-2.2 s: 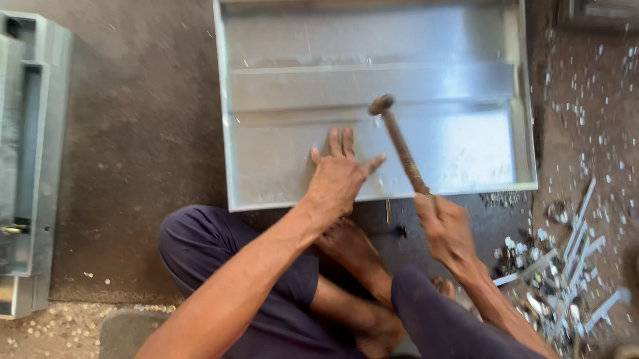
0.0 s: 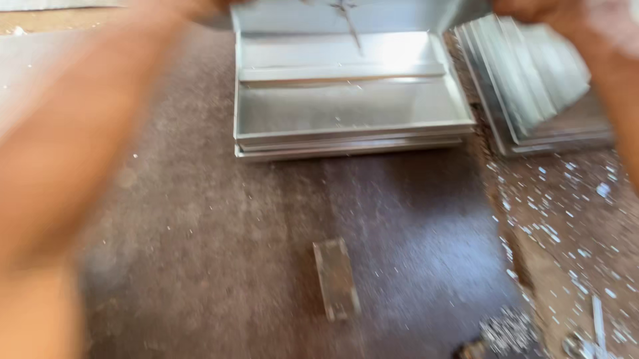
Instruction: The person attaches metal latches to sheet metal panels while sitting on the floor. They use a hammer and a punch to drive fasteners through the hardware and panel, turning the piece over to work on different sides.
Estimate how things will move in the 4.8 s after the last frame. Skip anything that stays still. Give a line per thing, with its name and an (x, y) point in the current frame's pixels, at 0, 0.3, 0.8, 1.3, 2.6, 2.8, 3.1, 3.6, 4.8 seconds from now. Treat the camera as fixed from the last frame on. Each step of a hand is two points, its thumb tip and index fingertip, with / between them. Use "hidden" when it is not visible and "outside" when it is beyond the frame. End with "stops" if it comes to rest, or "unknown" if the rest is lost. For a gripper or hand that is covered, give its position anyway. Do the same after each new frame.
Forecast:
ribbed sheet metal tray panel: (349, 14) (331, 63) (334, 96) (340, 79) (340, 79) (340, 79) (340, 79) (340, 79) hidden
smooth-faced sheet metal panel: hidden hidden hidden outside (378, 227) (371, 232) (343, 237) (327, 236) (339, 267)
left hand: (271, 58)/(277, 47) (303, 107)/(300, 102) (287, 155)/(284, 146) (393, 196)/(391, 182) outside (296, 358)/(300, 345) (242, 311)/(265, 294) (254, 317)/(260, 319) (504, 351)/outside
right hand: (454, 30)/(454, 20) (414, 101)/(414, 100) (427, 147)/(425, 142) outside (447, 254)/(456, 229) (391, 287)/(395, 253) (312, 271)/(317, 233) (399, 335)/(397, 296) outside

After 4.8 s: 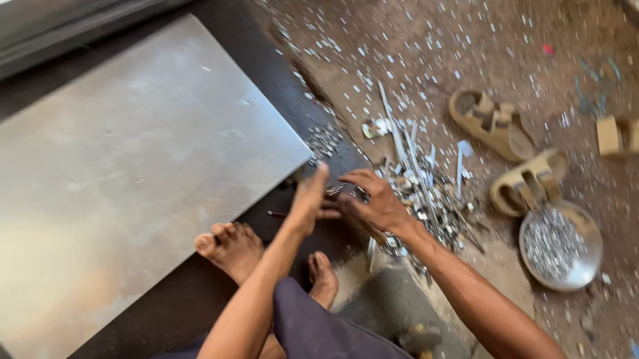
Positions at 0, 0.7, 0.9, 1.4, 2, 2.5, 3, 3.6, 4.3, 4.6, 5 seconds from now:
wooden-handled ball-peen hammer: (364, 223) (364, 223) (364, 223) (321, 191) (354, 224) (346, 210) (362, 249) stops
steel latch rod with hasp plate: hidden hidden hidden hidden hidden hidden hidden hidden (225, 209) (201, 210) (213, 236)
small shiny latch guide bracket: hidden hidden hidden hidden hidden hidden (292, 228) (138, 271) (146, 272) (148, 272) (217, 257)
small shiny latch guide bracket: hidden hidden hidden hidden hidden hidden (293, 199) (101, 252) (88, 250) stops
small square metal latch staple: hidden hidden hidden (305, 197) (310, 192) (311, 185) (293, 214) (172, 235) stops
left hand: (325, 171)/(332, 180) (359, 210)/(353, 204) (357, 208)/(353, 201) (302, 202)/(304, 187) (312, 195)/(305, 189) (309, 195)/(303, 199) (295, 199)/(297, 199) (138, 263)/(123, 247) (142, 280)/(136, 270) (144, 277)/(137, 271) (135, 233)/(115, 230)
right hand: (360, 195)/(360, 177) (437, 184)/(436, 179) (436, 187)/(439, 175) (329, 202)/(334, 179) (366, 242)/(366, 221) (356, 234)/(356, 212) (414, 186)/(416, 171) (307, 234)/(307, 228) (249, 219)/(248, 232) (218, 229)/(216, 240) (232, 231)/(223, 238)

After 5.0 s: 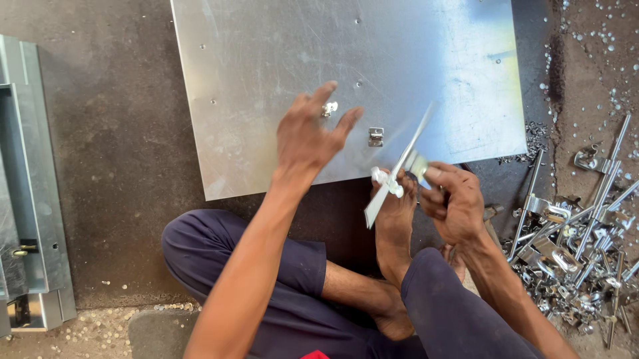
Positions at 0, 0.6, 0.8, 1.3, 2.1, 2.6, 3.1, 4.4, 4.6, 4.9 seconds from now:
short red pencil: (465, 174) (465, 174) (465, 174) hidden hidden hidden hidden (377, 170) (372, 170) (370, 171)
steel latch rod with hasp plate: (402, 163) (360, 206) (370, 198) (397, 124) (352, 154) (348, 154) (350, 156) (338, 156) stops
small shiny latch guide bracket: (387, 182) (360, 224) (365, 212) (415, 111) (356, 169) stops
small shiny latch guide bracket: (329, 108) (354, 132) (375, 162) (373, 136) (350, 138) (346, 138) (347, 110) (345, 103) stops
small square metal latch staple: (375, 137) (375, 137) (375, 137) (397, 161) (386, 153) (379, 156) (380, 160) (374, 156) stops
left hand: (349, 115)/(332, 100) (347, 127)/(344, 127) (364, 148)/(366, 147) (384, 166)/(381, 153) (345, 180)/(344, 166) (340, 168)/(341, 155) (347, 108)/(333, 96) (350, 165)/(347, 89) stops
right hand: (427, 171)/(411, 170) (386, 207)/(387, 222) (402, 196)/(396, 211) (414, 160)/(397, 143) (379, 169)/(369, 147) (383, 168)/(364, 146) (384, 168)/(366, 149) (370, 174)/(370, 161) (364, 176)/(365, 163) (362, 177)/(362, 164)

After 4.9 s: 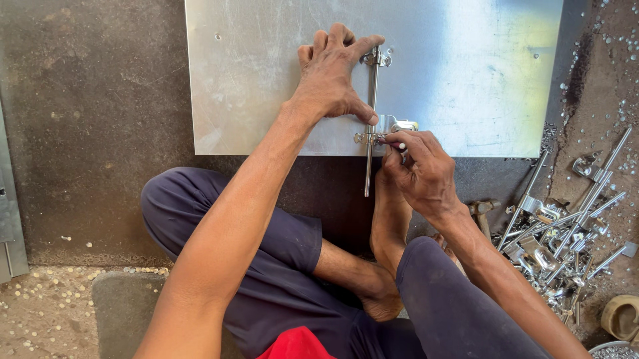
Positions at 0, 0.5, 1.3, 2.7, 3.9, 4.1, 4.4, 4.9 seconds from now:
short red pencil: (393, 144) (374, 143) (391, 57) (431, 72) (442, 145) (439, 144) (452, 137) (481, 159)
left hand: (372, 132)/(382, 43) (370, 131)/(382, 45) (368, 131)/(379, 47) (367, 135)/(376, 50) (399, 142)/(400, 124) (399, 144)/(400, 123) (399, 144)/(398, 125) (398, 144)/(388, 98)
right hand: (387, 150)/(391, 135) (372, 149)/(371, 138) (395, 60)/(395, 55) (418, 73)/(413, 76) (421, 149)/(422, 138) (415, 147)/(417, 135) (425, 138)/(424, 131) (445, 161)/(450, 154)

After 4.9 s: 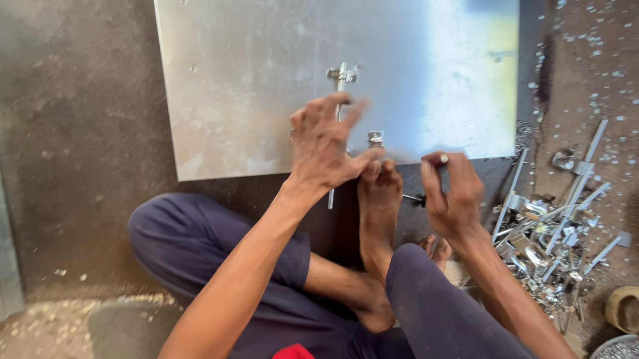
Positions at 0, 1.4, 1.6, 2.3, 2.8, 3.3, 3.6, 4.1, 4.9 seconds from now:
smooth-faced sheet metal panel: (344, 69) (376, 65) (370, 68) stops
wooden-handled ball-peen hammer: (468, 223) (468, 223) (468, 223) (483, 241) (490, 251) (496, 258) (498, 249) (536, 297) outside
dark round-headed metal punch: (413, 198) (413, 198) (413, 198) (413, 198) (426, 182) (388, 157) (355, 135) (360, 135) (360, 143)
short red pencil: (435, 159) (432, 174) stops
left hand: (371, 151)/(357, 108) (274, 150)/(285, 155) (278, 166)/(289, 170) (282, 173)/(293, 176) (409, 188)/(410, 184) (428, 195)/(432, 185) (363, 147)/(368, 129) (358, 141)/(364, 129) (356, 144)/(365, 130)
right hand: (417, 164)/(421, 157) (506, 140)/(499, 149) (488, 152)/(484, 158) (483, 155)/(477, 157) (464, 253)/(489, 244) (479, 271)/(491, 263) (469, 276)/(469, 254) (475, 255)/(471, 225) (505, 274)/(499, 251)

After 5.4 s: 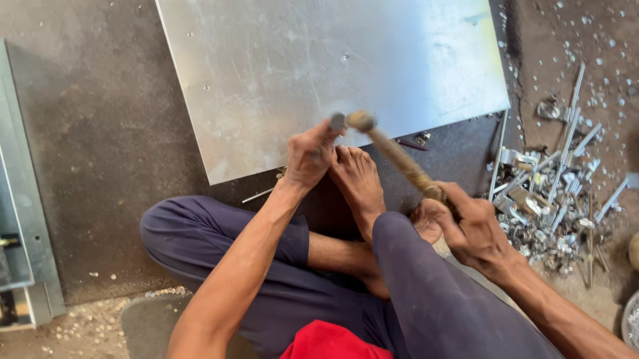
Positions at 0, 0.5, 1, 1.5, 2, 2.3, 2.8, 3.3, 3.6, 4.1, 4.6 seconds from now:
smooth-faced sheet metal panel: (337, 63) (337, 63) (337, 63) (337, 63) (337, 63) (337, 63) (337, 63) (326, 60) (316, 86) stops
wooden-handled ball-peen hammer: (399, 160) (497, 170) (437, 163) (521, 131) (464, 131) (487, 146) (492, 153) (530, 32) (467, 77) (310, 109) (343, 72)
dark round-headed metal punch: (335, 128) (359, 119) (353, 117) (376, 103) (376, 104) (382, 111) (380, 111) (159, 122) (149, 153) (278, 68) (305, 79)
left hand: (335, 125)/(336, 117) (360, 126)/(360, 113) (357, 116)/(360, 102) (377, 109)/(378, 92) (376, 108)/(380, 95) (380, 119)/(386, 101) (377, 122)/(385, 105) (181, 114)/(169, 109) (159, 148)/(156, 144) (285, 76)/(284, 67) (308, 89)/(305, 73)
right hand: (440, 208)/(440, 196) (481, 216)/(481, 198) (453, 215)/(451, 198) (496, 204)/(490, 196) (466, 197)/(462, 190) (475, 211)/(475, 196) (470, 210)/(468, 200) (473, 104)/(505, 100) (467, 134)/(493, 140) (375, 160)/(380, 143) (393, 150)/(397, 141)

